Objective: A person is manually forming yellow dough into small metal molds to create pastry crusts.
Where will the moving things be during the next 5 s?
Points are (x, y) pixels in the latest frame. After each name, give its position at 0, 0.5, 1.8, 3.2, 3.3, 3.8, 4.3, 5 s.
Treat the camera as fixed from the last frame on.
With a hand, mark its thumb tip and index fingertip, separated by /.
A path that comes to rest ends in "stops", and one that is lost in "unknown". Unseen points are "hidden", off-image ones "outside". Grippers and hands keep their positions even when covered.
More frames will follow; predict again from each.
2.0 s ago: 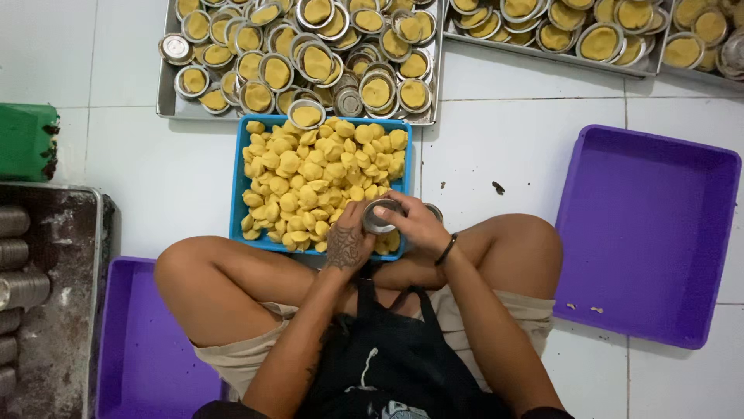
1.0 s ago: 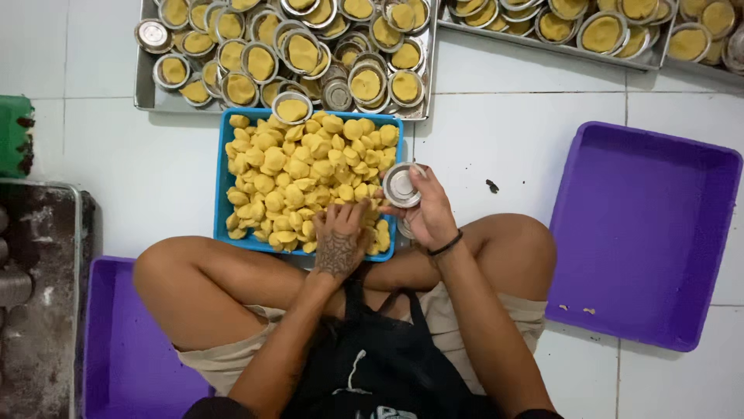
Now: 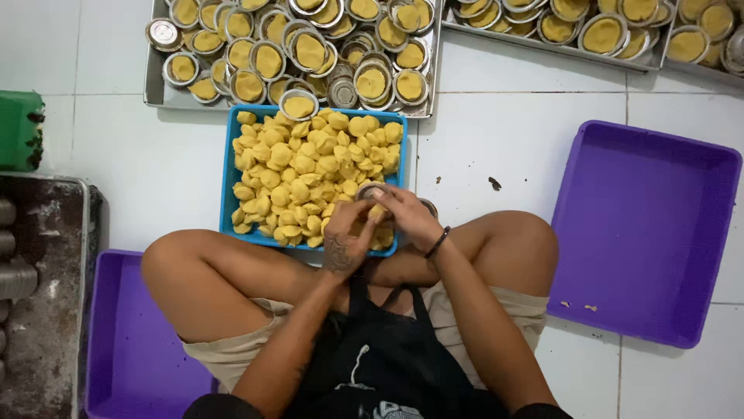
small round metal mold: (372, 194) (374, 207) (373, 210) (374, 208) (372, 208) hidden hidden hidden
left hand: (376, 215)/(374, 202) (370, 207)/(360, 185) (373, 211)/(365, 196) (375, 206)/(368, 195) (372, 203)/(362, 195) (358, 198)/(353, 207) (356, 197)/(357, 209) (359, 196)/(360, 206)
right hand: (372, 188)/(368, 190) (365, 198)/(362, 197) (363, 201)/(368, 211) (361, 207)/(368, 199) (366, 202)/(370, 199) (364, 208)/(366, 205) (366, 209)/(364, 194) (365, 210)/(365, 206)

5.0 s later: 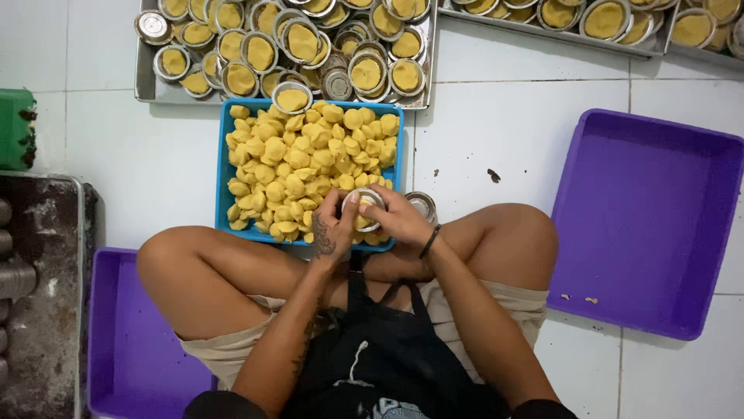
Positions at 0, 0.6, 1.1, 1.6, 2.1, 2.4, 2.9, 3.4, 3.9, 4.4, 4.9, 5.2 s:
metal mold with yellow dough: (364, 209) (366, 210) (368, 209) (367, 208) (357, 196) (354, 191) (343, 191) stops
left hand: (354, 191)/(356, 201) (354, 190)/(357, 203) (359, 194)/(359, 205) (354, 191)/(356, 203) (349, 193)/(349, 192) (353, 186)/(351, 183) (339, 187)/(342, 187) (338, 191)/(343, 193) stops

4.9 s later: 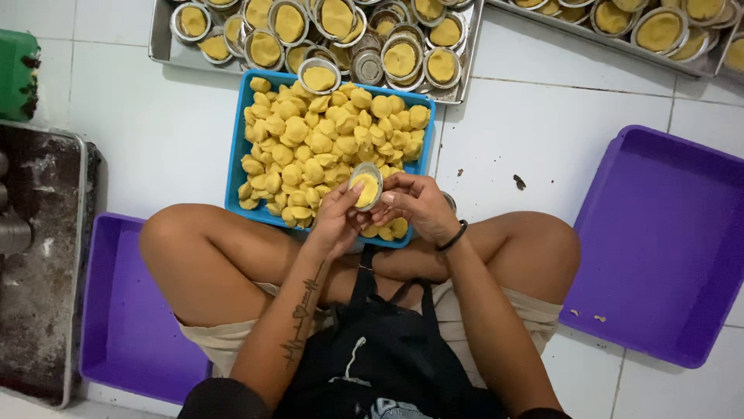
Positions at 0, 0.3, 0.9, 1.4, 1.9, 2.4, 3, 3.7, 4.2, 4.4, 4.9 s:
small round metal mold: hidden hidden hidden hidden hidden (419, 151) (417, 163) (400, 171) (387, 192) (383, 186) (328, 13)
yellow dough piece: hidden hidden hidden hidden hidden hidden hidden (350, 182) (384, 196) (383, 188) (328, 13)
left hand: (363, 183)/(368, 187) (362, 183)/(366, 190) (363, 183)/(367, 186) (361, 183)/(366, 188) (365, 187)/(370, 184) (360, 179)/(347, 182) (370, 199)/(371, 165) (352, 177)/(353, 176) (396, 208)/(369, 171) (373, 188)/(372, 189) (339, 149)/(326, 124)
right hand: (380, 197)/(374, 193) (380, 195)/(375, 191) (380, 194)/(375, 191) (378, 195)/(371, 191) (381, 195)/(379, 192) (423, 155)/(435, 144) (419, 164)/(421, 171) (405, 168)/(408, 184) (391, 185)/(392, 185) (388, 176)/(384, 175) (380, 207)/(385, 185)

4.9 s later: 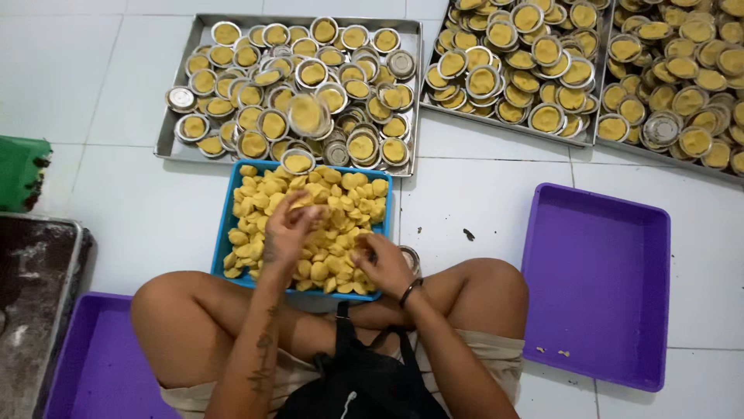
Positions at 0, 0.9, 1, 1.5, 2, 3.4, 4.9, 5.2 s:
metal mold with yellow dough: (298, 162) (289, 161) (260, 132) hidden hidden hidden hidden hidden
small round metal mold: hidden hidden hidden hidden hidden hidden (389, 264) (365, 267)
yellow dough piece: hidden hidden hidden hidden (292, 228) (337, 248) (361, 267) (363, 264)
left hand: (316, 209)/(305, 192) (293, 165)/(290, 159) (261, 151)/(255, 139) (302, 212)/(297, 190) (301, 228)/(296, 217) (341, 254)/(339, 236) (363, 268)/(360, 260) (363, 265)/(359, 259)
right hand: (353, 258)/(356, 240) (340, 286)/(344, 266) (341, 287)/(343, 262) (353, 262)/(355, 262) (348, 280)/(353, 262) (393, 268)/(405, 231) (399, 257)/(395, 249) (371, 259)/(367, 265)

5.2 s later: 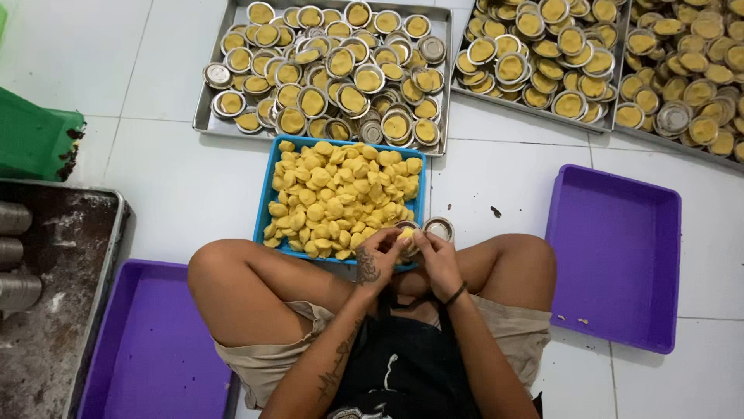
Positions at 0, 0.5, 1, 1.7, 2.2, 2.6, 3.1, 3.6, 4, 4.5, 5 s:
small round metal mold: (407, 237) (408, 239) (400, 239) (396, 242) stops
left hand: (406, 235)/(400, 230) (408, 236)/(403, 222) (388, 224)/(391, 234) (397, 223)/(396, 239) (395, 226)/(390, 243) (395, 227)/(390, 244) (396, 229)/(392, 235) (396, 231)/(392, 240) stops
right hand: (414, 230)/(408, 236) (411, 229)/(411, 238) (395, 237)/(398, 241) (395, 240)/(396, 242) (395, 239)/(398, 244) (393, 241)/(397, 244) stops

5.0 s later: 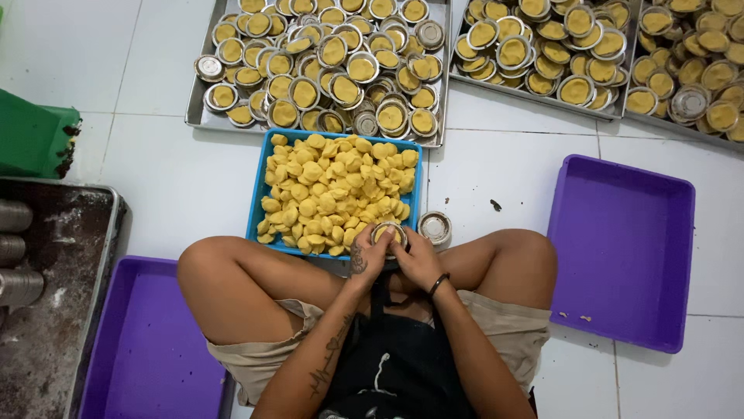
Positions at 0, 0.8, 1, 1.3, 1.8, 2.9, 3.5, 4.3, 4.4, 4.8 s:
small round metal mold: (388, 239) (335, 243) (356, 251) (343, 204) (413, 294) (403, 298) (402, 296) (295, 115) (297, 106) (297, 106)
small round metal mold: hidden hidden hidden hidden hidden hidden (407, 304) (454, 224) (471, 220) (490, 213)
yellow dough piece: (389, 236) (337, 243) (357, 252) (344, 203) (414, 295) hidden hidden (295, 115) (297, 106) (297, 106)
left hand: (393, 227)/(388, 240) (327, 228)/(334, 237) (353, 237)/(353, 237) (330, 196)/(326, 219) (399, 287)/(396, 296) (401, 299)/(410, 277) (396, 294)/(409, 281) (352, 194)/(348, 197) (383, 225)/(380, 222) (444, 234)/(444, 217)
right hand: (391, 241)/(394, 242) (408, 285)/(399, 281) (420, 326)/(407, 324) (446, 323)/(427, 317) (418, 310)/(414, 277) (378, 326)/(401, 274) (378, 317)/(395, 274) (472, 215)/(445, 201) (494, 209)/(464, 195) (516, 206)/(481, 189)

